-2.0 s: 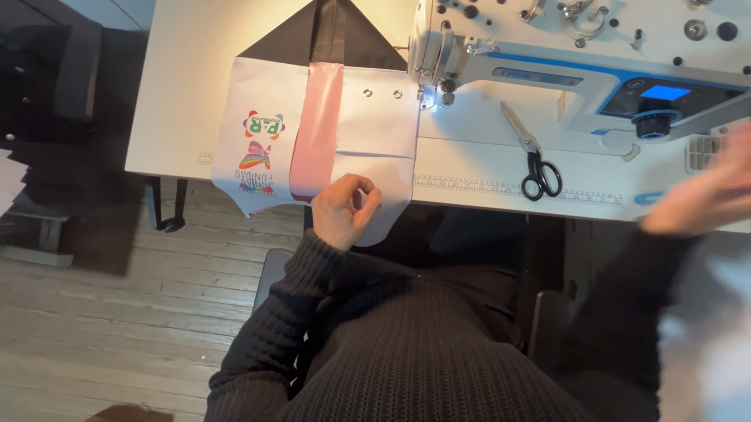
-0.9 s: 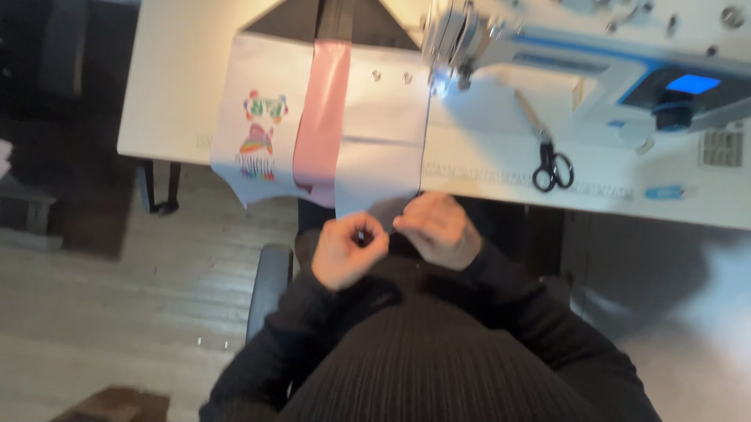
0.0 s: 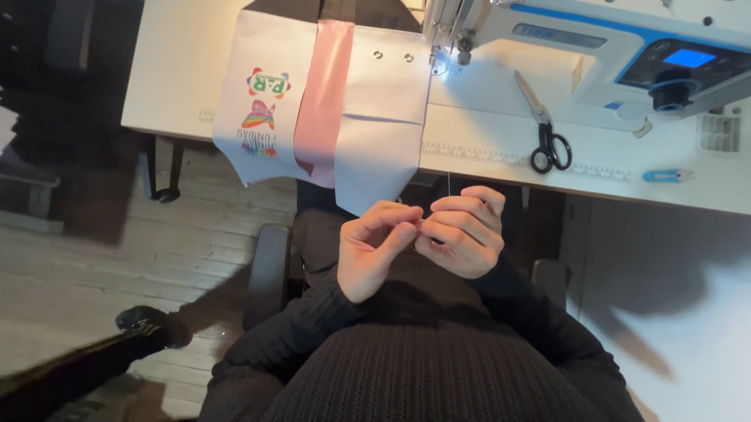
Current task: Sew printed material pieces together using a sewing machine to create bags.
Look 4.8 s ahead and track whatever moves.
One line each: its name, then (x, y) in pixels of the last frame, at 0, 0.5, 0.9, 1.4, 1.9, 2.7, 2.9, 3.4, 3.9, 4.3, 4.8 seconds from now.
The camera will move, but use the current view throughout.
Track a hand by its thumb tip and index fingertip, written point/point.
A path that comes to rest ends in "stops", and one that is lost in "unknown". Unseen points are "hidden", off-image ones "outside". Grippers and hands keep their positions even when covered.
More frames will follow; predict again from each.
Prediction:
black-handled scissors: (544, 122) (544, 122) (544, 124) (530, 163) (502, 163) (559, 138) (595, 114) stops
thin pale sewing thread: (448, 188) (426, 188) (422, 160) (433, 103) (439, 94) (431, 111) (439, 122) (445, 138) (454, 151) hidden hidden
left hand: (406, 228)/(419, 217) (420, 210)/(422, 206) (415, 177)/(412, 169) (424, 118)/(413, 116) (439, 117)/(428, 113) (427, 124)/(415, 122) (440, 129)/(431, 126) (439, 143)/(436, 131) (447, 158)/(445, 148) (429, 83)/(427, 78) (445, 51)/(441, 45)
right hand: (411, 224)/(425, 226) (495, 170)/(518, 154) (546, 159)/(561, 154) (509, 207)/(531, 202) (481, 211)/(514, 203) (541, 172)/(559, 157) (489, 137)/(497, 115) (452, 142)/(452, 137) (463, 153)/(460, 149) (500, 101)/(496, 94) (474, 74)/(492, 52)

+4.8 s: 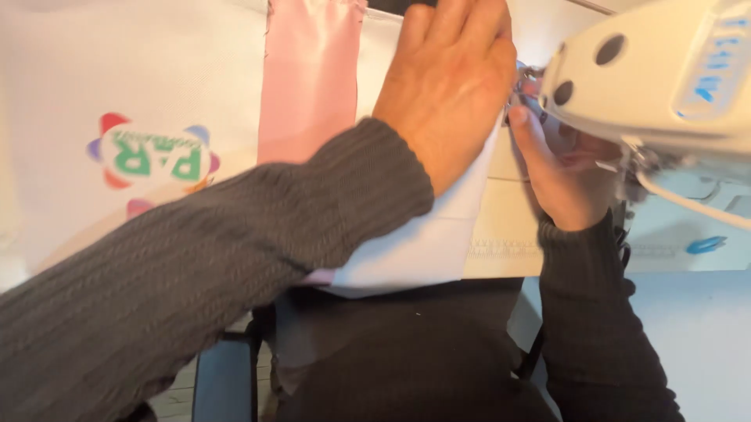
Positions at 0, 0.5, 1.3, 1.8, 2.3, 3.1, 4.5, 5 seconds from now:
left hand: (496, 88)/(491, 73) (487, 98)/(478, 93) (485, 96)/(472, 96) (471, 98)/(463, 96) (490, 84)/(508, 72) (517, 205)/(578, 163) outside (376, 170)/(324, 94)
right hand: (517, 121)/(551, 87) (533, 121)/(616, 85) (559, 145)/(600, 112) (504, 137)/(564, 103) (546, 167)/(558, 160) (566, 269)/(586, 276) (477, 287)/(488, 272) (438, 210)/(441, 206)

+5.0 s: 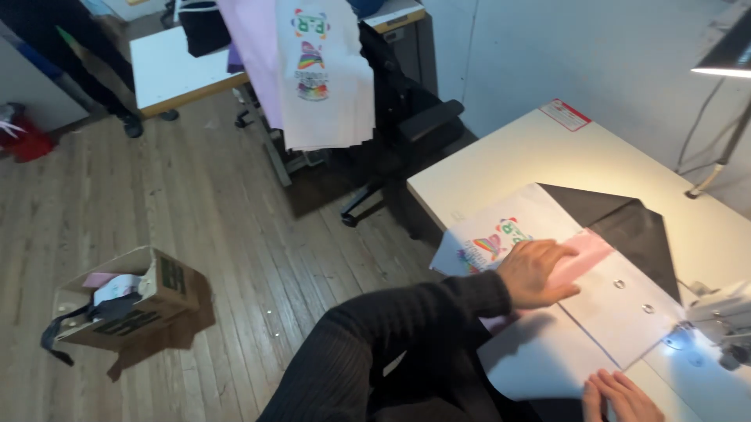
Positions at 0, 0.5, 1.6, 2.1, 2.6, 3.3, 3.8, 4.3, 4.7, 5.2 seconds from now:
white, pink and black printed fabric bag: (569, 275) (569, 275) (542, 275) (529, 255) (523, 253) (516, 248) (525, 246) (508, 249) (509, 256) (502, 254)
left hand: (576, 289)/(575, 251) (429, 243)/(424, 237) (454, 266)/(449, 244) (570, 348)/(591, 311) (567, 351)/(584, 313) (557, 340)/(570, 311) (633, 317)/(673, 300) (682, 260)/(694, 231) (640, 311)/(670, 301) (672, 284)/(701, 257)
right hand: (592, 377)/(596, 375) (589, 370)/(595, 373) (584, 374)/(587, 371) (587, 368)/(596, 364) (625, 335)/(657, 325) (632, 235)/(662, 245) (567, 347)/(602, 334) (566, 352)/(602, 332) (561, 354)/(596, 335) (559, 355)/(595, 336)

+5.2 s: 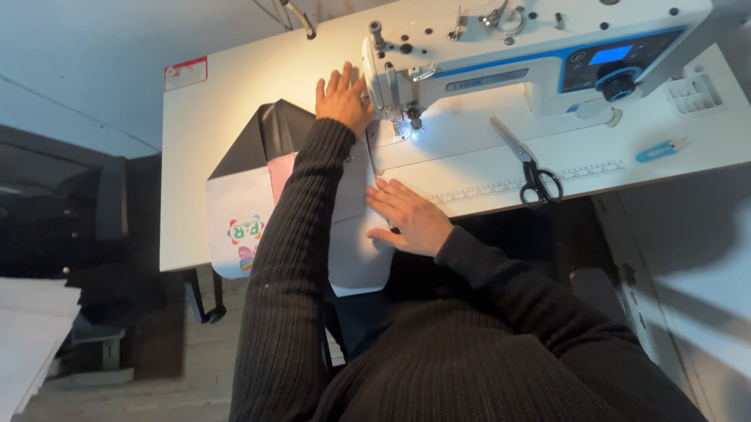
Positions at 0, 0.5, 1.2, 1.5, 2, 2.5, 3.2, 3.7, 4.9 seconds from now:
white, pink and black printed fabric bag: (296, 205) (296, 201) (311, 193) (318, 192) (325, 217) (322, 213) (328, 219) (316, 185) (324, 193)
left hand: (373, 104)/(364, 70) (359, 100)/(351, 82) (373, 140)/(371, 122) (369, 149)/(368, 138) (354, 172)/(358, 158) (377, 177)/(368, 173) (383, 164)/(378, 163) (364, 115)/(357, 116) (394, 157)/(395, 129)
right hand: (370, 235)/(371, 197) (370, 233)/(371, 194) (387, 226)/(390, 192) (387, 202)/(394, 189) (383, 178)/(381, 173) (388, 174)/(382, 168) (391, 171)/(385, 165) (394, 205)/(386, 209) (416, 217)/(408, 222)

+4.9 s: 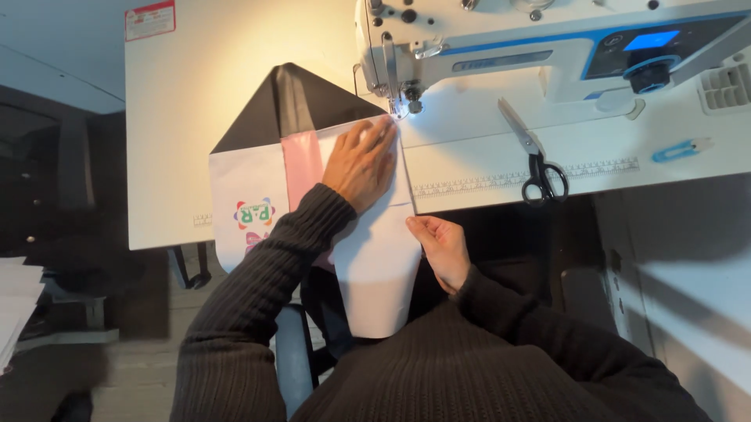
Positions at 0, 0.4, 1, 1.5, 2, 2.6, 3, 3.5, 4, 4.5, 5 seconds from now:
white, pink and black printed fabric bag: (311, 197) (308, 188) (307, 186) (307, 186) (308, 188) (304, 186) (304, 182) (304, 178) (307, 175) (306, 169) (305, 163)
left hand: (388, 160)/(389, 129) (390, 162)/(383, 120) (389, 163)/(384, 124) (390, 163)/(383, 130) (398, 170)/(382, 131) (397, 169)/(379, 128) (396, 167)/(378, 124) (398, 166)/(380, 124) (399, 160)/(379, 111) (399, 166)/(373, 108) (398, 153)/(369, 80)
right hand: (410, 223)/(401, 226) (406, 222)/(399, 223) (404, 224)/(398, 226) (405, 230)/(402, 235) (480, 204)/(480, 199) (565, 138)/(585, 120) (580, 133)/(582, 127) (528, 184)/(533, 175) (407, 262)/(409, 249) (406, 253)/(407, 256) (410, 241)/(403, 245)

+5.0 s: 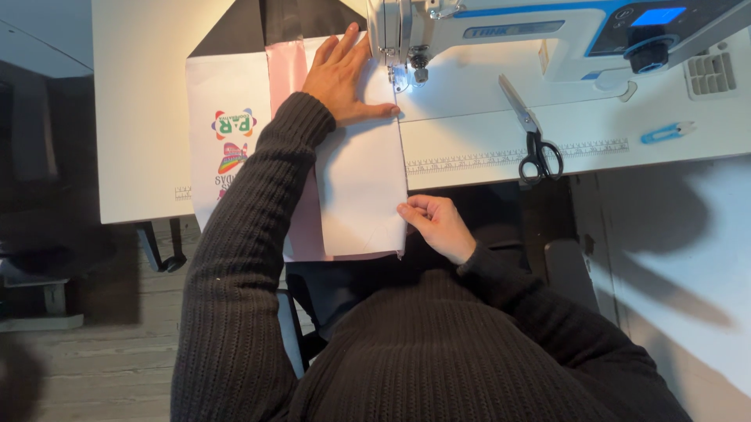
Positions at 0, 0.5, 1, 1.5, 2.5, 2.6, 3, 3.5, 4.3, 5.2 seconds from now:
white, pink and black printed fabric bag: (297, 120) (299, 111) (295, 106) (294, 99) (295, 80) (295, 77) (295, 73) (294, 69) (292, 56) (294, 39)
left hand: (396, 116)/(369, 34) (360, 160)/(336, 108) (341, 167)/(308, 113) (337, 160)/(307, 104) (335, 139)/(317, 89) (334, 136)/(319, 87) (334, 128)/(318, 79) (334, 122)/(314, 70) (332, 106)/(306, 55) (335, 126)/(301, 71)
right hand: (402, 209)/(395, 213) (399, 205)/(392, 206) (399, 202)/(393, 203) (398, 202)/(395, 207) (401, 191)/(395, 196) (402, 190)/(396, 197) (403, 186)/(401, 201) (395, 196)/(406, 152) (389, 201)/(400, 149) (384, 188)/(399, 127)

